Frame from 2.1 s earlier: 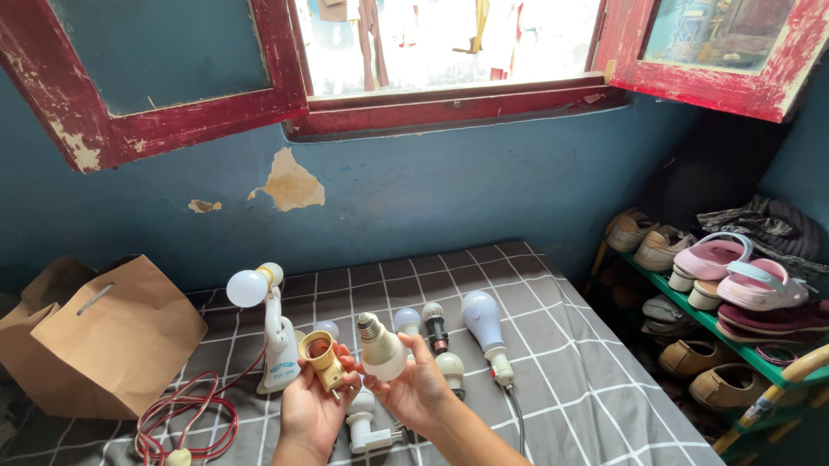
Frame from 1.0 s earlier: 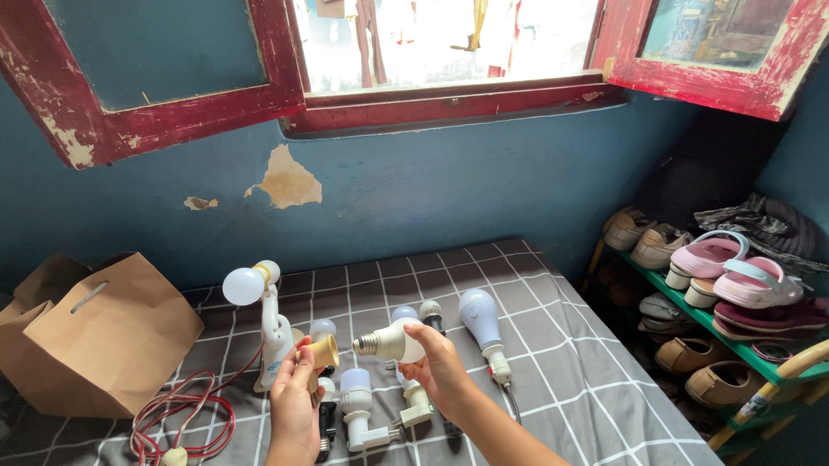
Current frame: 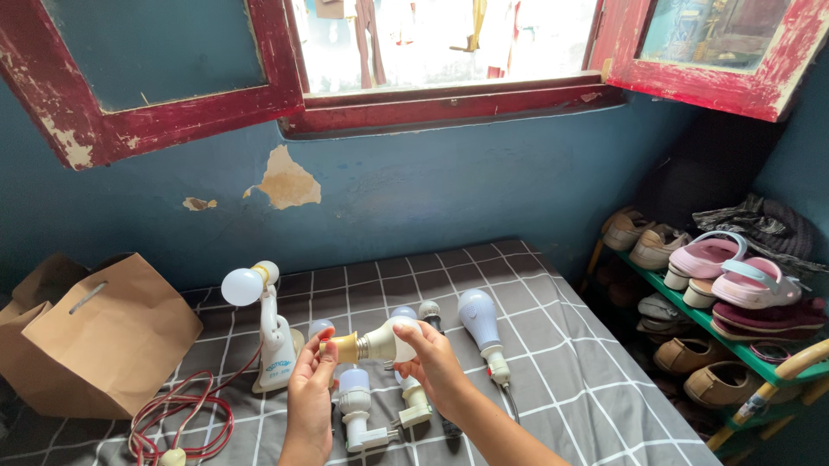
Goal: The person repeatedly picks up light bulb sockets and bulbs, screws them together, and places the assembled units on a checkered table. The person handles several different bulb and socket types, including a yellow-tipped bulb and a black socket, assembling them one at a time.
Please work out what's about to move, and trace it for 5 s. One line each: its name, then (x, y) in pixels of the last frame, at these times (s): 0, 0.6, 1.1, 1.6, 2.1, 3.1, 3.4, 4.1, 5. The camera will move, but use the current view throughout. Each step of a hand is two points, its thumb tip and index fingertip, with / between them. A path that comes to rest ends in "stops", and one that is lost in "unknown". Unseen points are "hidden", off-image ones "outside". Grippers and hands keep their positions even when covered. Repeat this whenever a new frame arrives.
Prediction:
right hand: (400, 326)/(392, 329) (394, 335)/(399, 315) (393, 339)/(388, 324) (395, 347)/(392, 329) (396, 334)/(390, 365) (394, 362)/(401, 316) (395, 344)/(385, 345) (395, 343)/(385, 346) (401, 324)/(393, 345)

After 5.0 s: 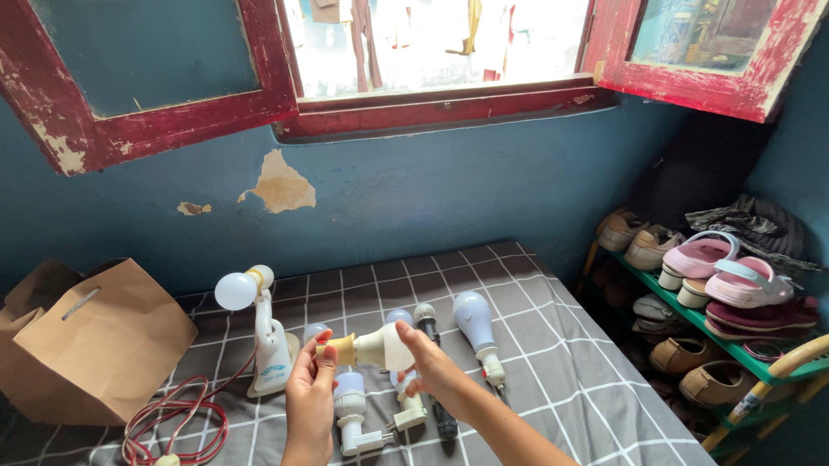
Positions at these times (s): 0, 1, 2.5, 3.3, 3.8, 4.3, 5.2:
cream-bodied LED bulb: (382, 348) (385, 344) (389, 345) (381, 323) (336, 300) (336, 298) (345, 309)
left hand: (327, 346)/(333, 334) (326, 345)/(330, 333) (335, 349)/(336, 337) (351, 369)/(347, 350) (337, 359)/(350, 350) (336, 358)/(346, 351) (348, 355)/(345, 351)
right hand: (397, 326)/(389, 347) (378, 349)/(384, 338) (379, 353)/(382, 348) (374, 346)/(384, 313) (361, 373)/(359, 349) (362, 376)/(356, 353) (362, 365)/(359, 353)

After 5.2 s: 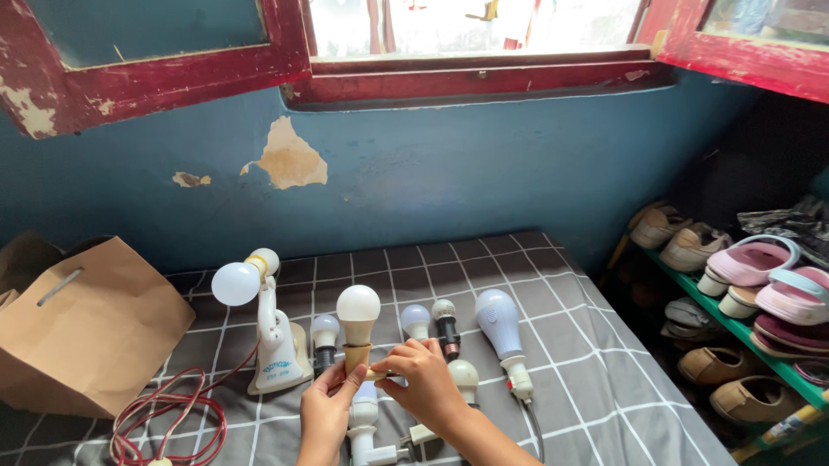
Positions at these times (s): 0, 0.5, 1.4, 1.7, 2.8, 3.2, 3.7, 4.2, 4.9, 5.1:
cream-bodied LED bulb: (358, 312) (361, 315) (363, 325) (368, 328) stops
white LED bulb: (324, 331) (324, 331) (324, 331) (324, 331) (324, 331) (324, 331) (324, 334) (321, 328) (308, 303) (305, 307)
black bulb socket: (323, 359) (323, 359) (323, 359) (323, 359) (323, 359) (323, 359) (320, 361) (317, 352) (310, 337) (311, 345)
left hand: (360, 368)/(356, 359) (365, 361)/(355, 358) (370, 361)/(358, 367) (369, 362)/(358, 369) (313, 356)/(309, 352) (289, 349)/(310, 359) (284, 351)/(314, 363) (323, 361)/(310, 352) (320, 345)/(295, 336) (324, 353)/(295, 340)
right hand: (378, 386)/(376, 372) (374, 374)/(375, 363) (378, 376)/(376, 367) (381, 377)/(378, 368) (335, 354)/(333, 331) (326, 350)/(335, 337) (329, 352)/(328, 350) (328, 349)/(328, 343) (324, 343)/(323, 322) (325, 351)/(325, 329)

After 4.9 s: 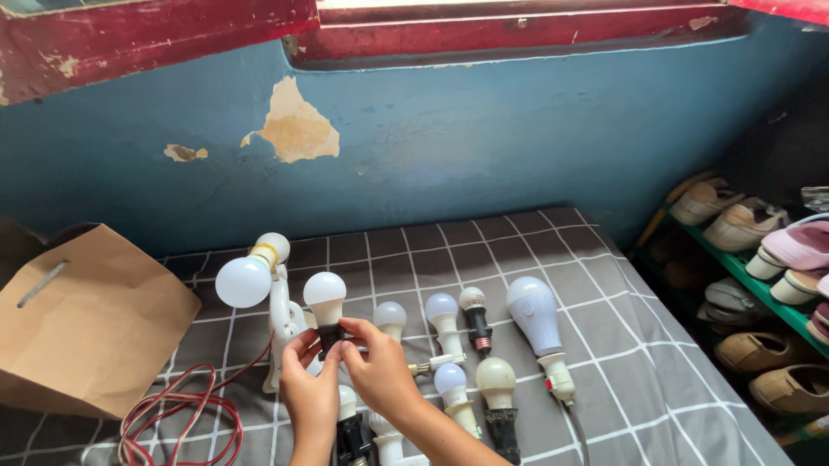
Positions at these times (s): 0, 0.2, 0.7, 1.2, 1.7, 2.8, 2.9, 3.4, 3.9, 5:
white LED bulb: (325, 298) (323, 304) (326, 328) (345, 335) (369, 390) (382, 400) stops
black bulb socket: (330, 338) (333, 348) (339, 383) (325, 388) (320, 417) (332, 410) (334, 412) (339, 414) (341, 415) (333, 402)
left hand: (340, 343)/(312, 333) (344, 352)/(313, 338) (354, 378)/(334, 354) (338, 397)/(315, 354) (310, 430)/(333, 377) (321, 401)/(321, 383) (319, 402)/(321, 389) (321, 401)/(322, 392) (321, 400)/(321, 395) (308, 389)/(316, 392)
right hand: (345, 343)/(342, 320) (347, 355)/(346, 330) (354, 391)/(350, 365) (356, 392)/(356, 374) (357, 383)/(371, 375) (382, 379)/(376, 396) (381, 381)/(377, 399) (383, 387)/(380, 407) (387, 391)/(382, 403) (380, 393)/(382, 380)

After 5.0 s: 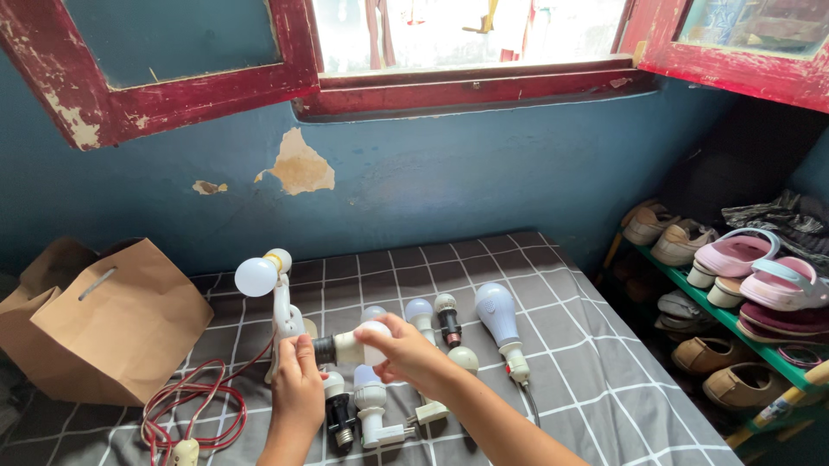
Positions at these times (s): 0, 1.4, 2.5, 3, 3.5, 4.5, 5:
white LED bulb: (363, 344) (365, 344) (371, 340) (373, 347) (372, 338) (376, 338) (384, 338)
right hand: (357, 331)/(360, 332) (370, 317)/(367, 335) (366, 344)/(361, 315) (374, 323)/(368, 339) (364, 353)/(363, 311) (375, 363)/(374, 313) (388, 367)/(381, 317)

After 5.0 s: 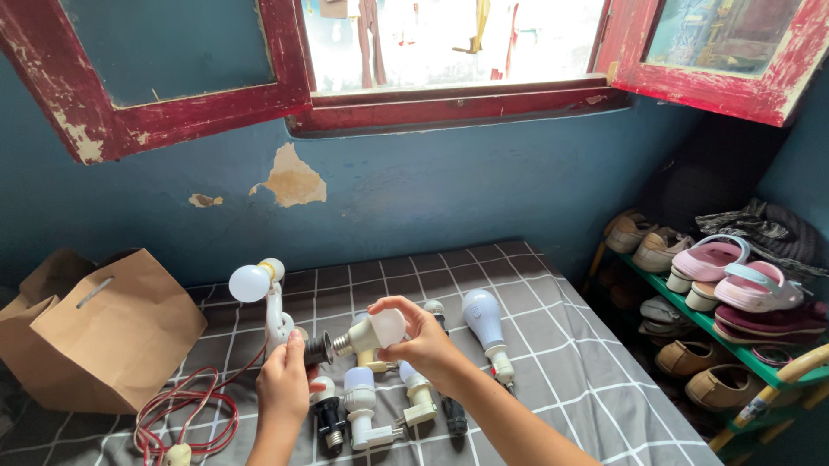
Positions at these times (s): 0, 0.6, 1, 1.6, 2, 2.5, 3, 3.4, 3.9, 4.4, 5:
white LED bulb: (373, 333) (384, 325) (395, 320) (377, 333) (373, 333) (385, 327) (391, 322) (386, 332) stops
black bulb socket: (317, 351) (309, 350) (298, 351) (311, 350) (307, 348) (305, 349) (312, 346) (324, 342) (335, 341) (332, 341) (337, 347)
left hand: (295, 331)/(312, 356) (284, 335)/(314, 352) (267, 342)/(304, 360) (290, 349)/(328, 350) (289, 350)/(325, 348) (288, 351)/(322, 350) (286, 338)/(318, 347) (305, 332)/(321, 331) (321, 330)/(333, 325) (335, 333)/(333, 333) (341, 346)/(335, 340)
right hand: (377, 360)/(371, 313) (389, 350)/(388, 299) (401, 344)/(400, 296) (391, 342)/(380, 313) (387, 341)/(365, 324) (396, 333)/(374, 322) (404, 325)/(398, 302) (392, 335)/(389, 306) (388, 339)/(382, 310) (383, 348)/(382, 314) (386, 347)/(384, 324)

